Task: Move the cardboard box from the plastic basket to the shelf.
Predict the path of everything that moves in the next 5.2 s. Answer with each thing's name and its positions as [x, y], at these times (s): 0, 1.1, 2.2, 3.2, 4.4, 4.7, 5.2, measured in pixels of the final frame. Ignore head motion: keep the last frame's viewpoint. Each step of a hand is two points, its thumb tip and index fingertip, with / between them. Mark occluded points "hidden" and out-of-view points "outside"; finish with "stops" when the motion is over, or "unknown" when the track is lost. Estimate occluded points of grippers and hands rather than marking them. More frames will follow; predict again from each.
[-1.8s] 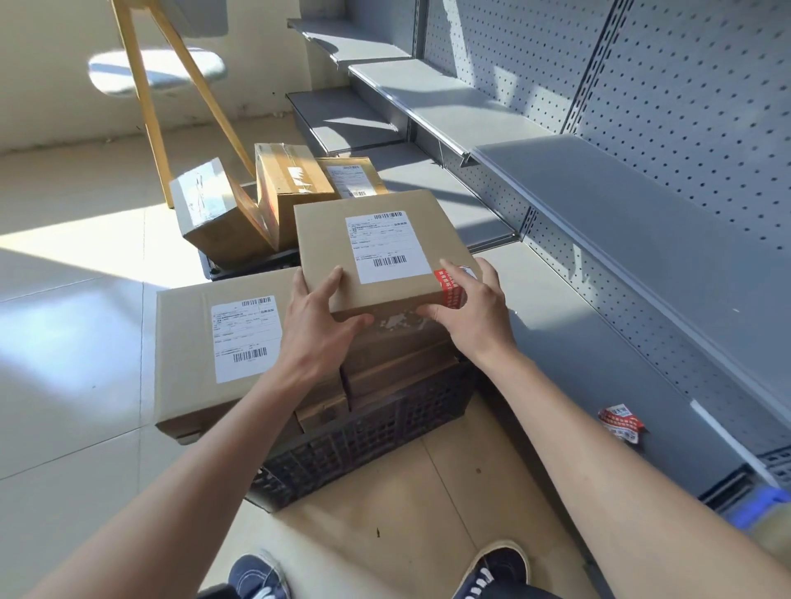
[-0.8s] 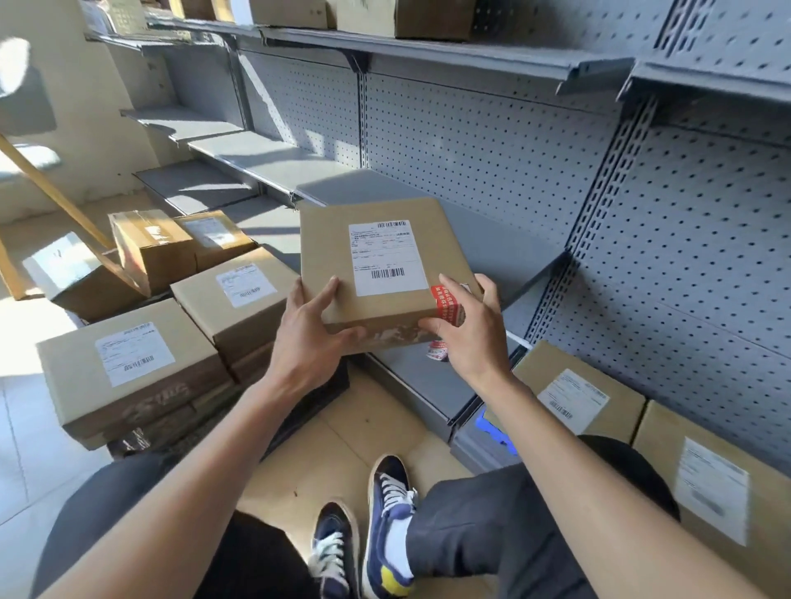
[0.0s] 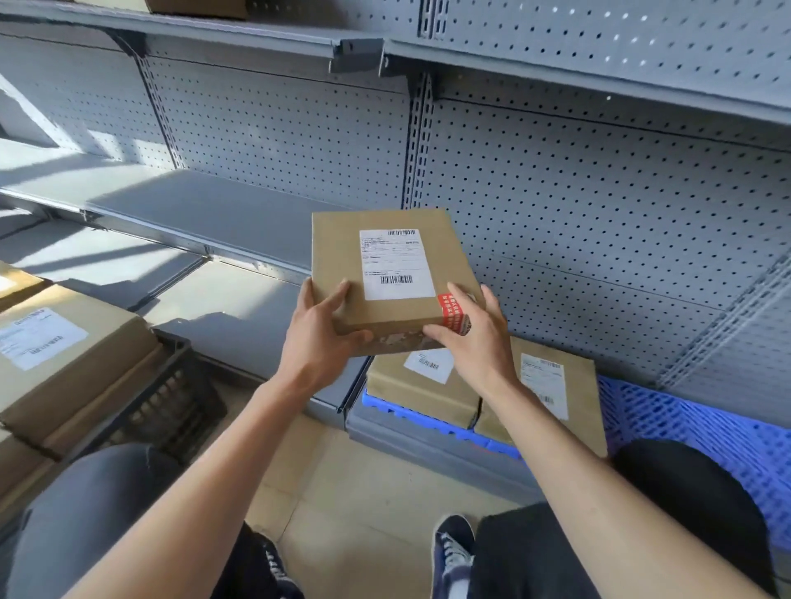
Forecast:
cardboard box with red corner sticker: [393, 272] [642, 357] [684, 430] [661, 434] stops
left hand: [368, 334]/[342, 279] [618, 409]/[604, 348] [659, 460]/[642, 411] [611, 465]/[619, 427] [603, 460]/[617, 425] [610, 451]/[618, 427] [554, 410]/[551, 385]
right hand: [427, 327]/[451, 281] [672, 432]/[714, 385] [722, 495]/[752, 457] [704, 501]/[719, 465] [693, 505]/[709, 470] [682, 472]/[689, 450] [595, 409]/[591, 391]

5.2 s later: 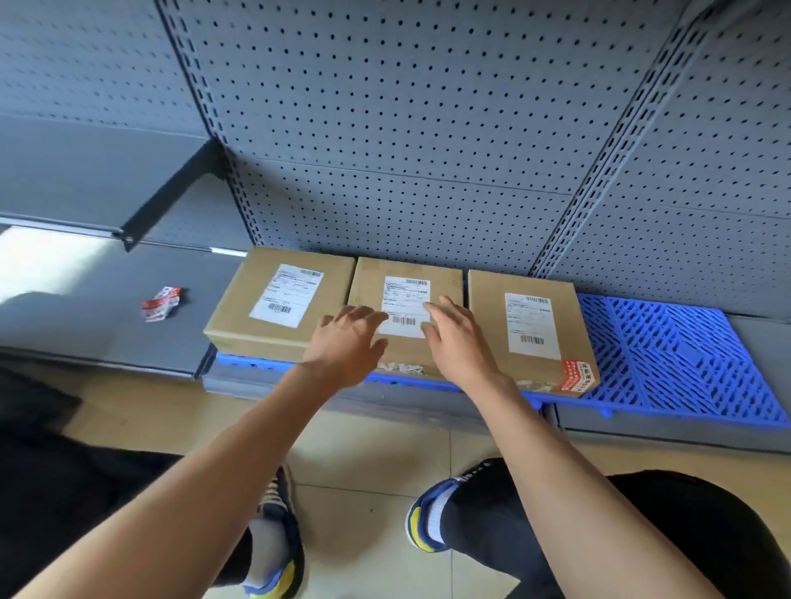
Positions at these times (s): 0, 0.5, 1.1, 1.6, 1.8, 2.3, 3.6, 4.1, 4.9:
left hand: [385, 336]/[386, 309] [234, 319]/[231, 286] outside outside outside outside outside outside outside
right hand: [429, 327]/[429, 307] [273, 299]/[272, 266] [42, 311]/[38, 286] outside outside outside outside outside outside

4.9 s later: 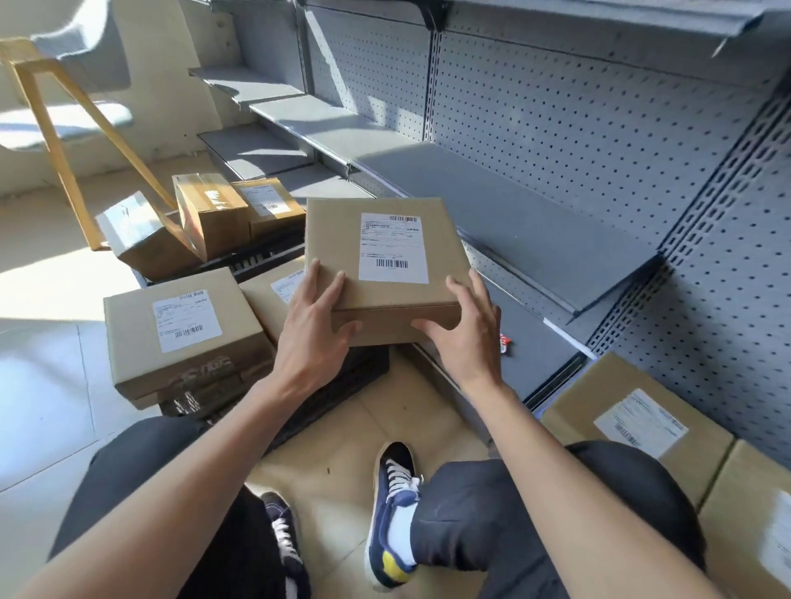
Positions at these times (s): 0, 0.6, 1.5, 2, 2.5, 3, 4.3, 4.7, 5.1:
plain cardboard box with white label: [387, 263] [532, 254] outside outside outside outside outside outside outside
left hand: [358, 323]/[337, 270] [484, 315]/[470, 253] [729, 431]/[736, 358] outside outside outside outside outside outside
right hand: [416, 320]/[448, 278] [557, 322]/[609, 281] outside outside outside outside outside outside outside

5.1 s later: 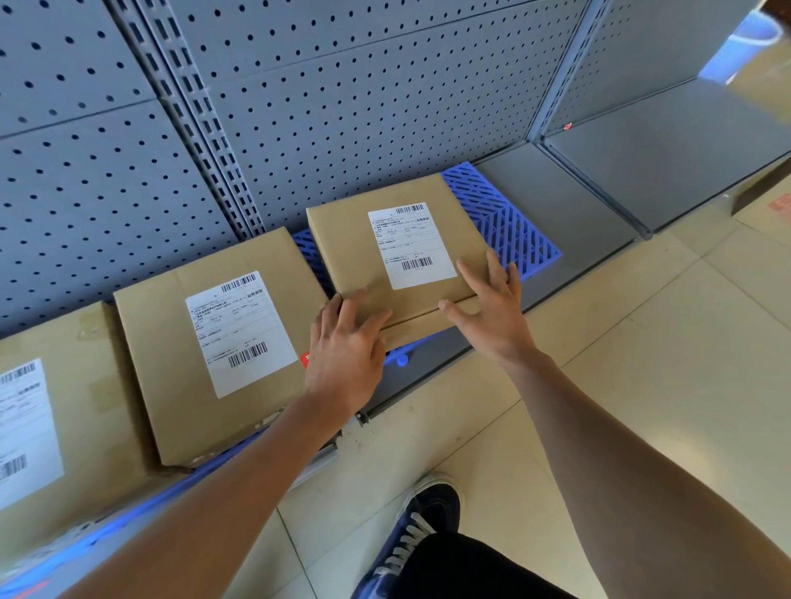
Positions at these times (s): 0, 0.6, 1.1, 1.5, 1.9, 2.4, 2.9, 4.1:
left hand: [370, 345]/[380, 315] [360, 363]/[333, 305] [352, 365]/[332, 303] [352, 362]/[332, 299] [263, 362]/[250, 328] outside outside unknown
right hand: [441, 300]/[463, 260] [356, 302]/[382, 254] [358, 311]/[375, 258] [358, 306]/[374, 261] [334, 323]/[331, 298] [80, 439]/[93, 399] outside unknown

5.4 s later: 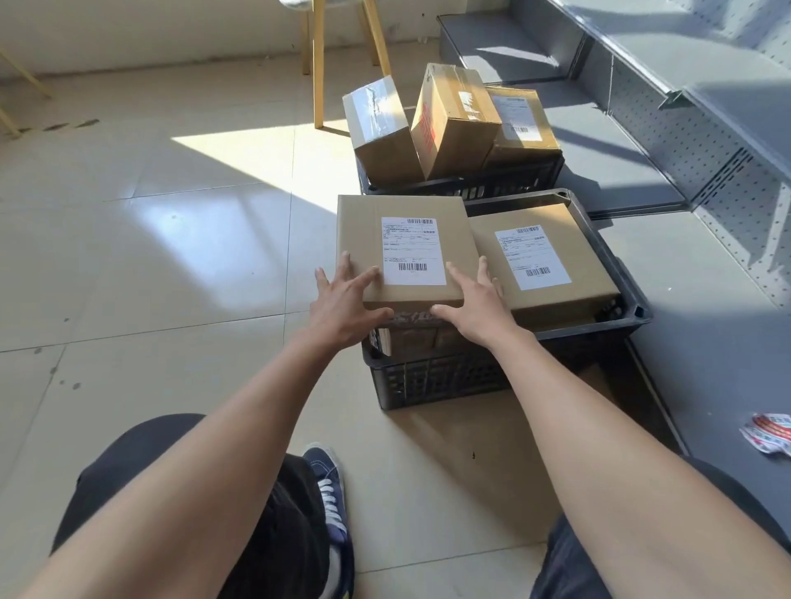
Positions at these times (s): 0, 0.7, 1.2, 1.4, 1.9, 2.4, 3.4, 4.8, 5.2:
cardboard box with scuffed side: [408, 256] [423, 240] [581, 245] [724, 273] outside outside outside outside outside
left hand: [390, 312]/[375, 266] [399, 284]/[391, 245] [524, 314]/[528, 254] [641, 357]/[654, 281] outside outside outside outside outside
right hand: [434, 307]/[452, 262] [454, 286]/[468, 245] [609, 339]/[643, 279] [744, 407]/outside outside unknown

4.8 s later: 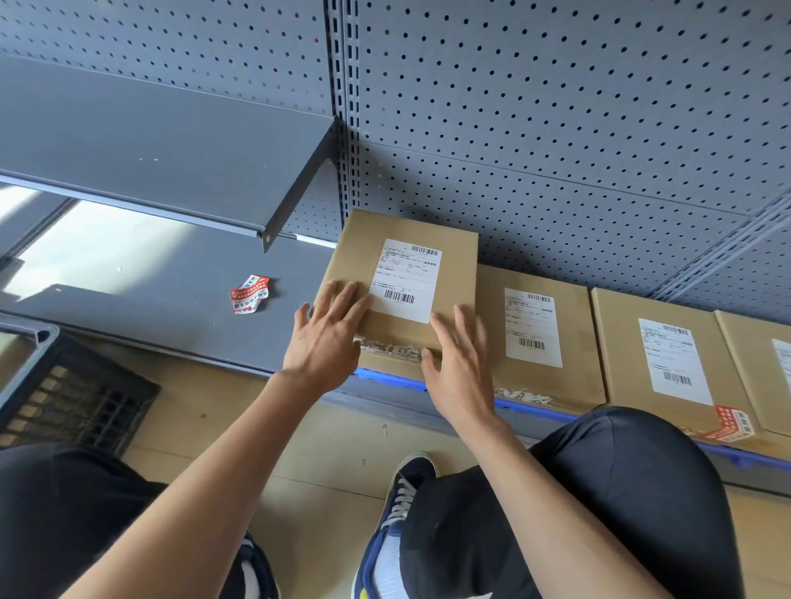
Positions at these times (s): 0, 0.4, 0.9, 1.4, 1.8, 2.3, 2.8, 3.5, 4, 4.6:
left hand: [351, 342]/[364, 294] [371, 330]/[362, 291] [240, 362]/[227, 330] outside outside outside outside outside outside outside
right hand: [429, 352]/[436, 319] [428, 337]/[436, 305] [334, 329]/[332, 295] [57, 423]/[44, 381] outside outside outside outside outside outside

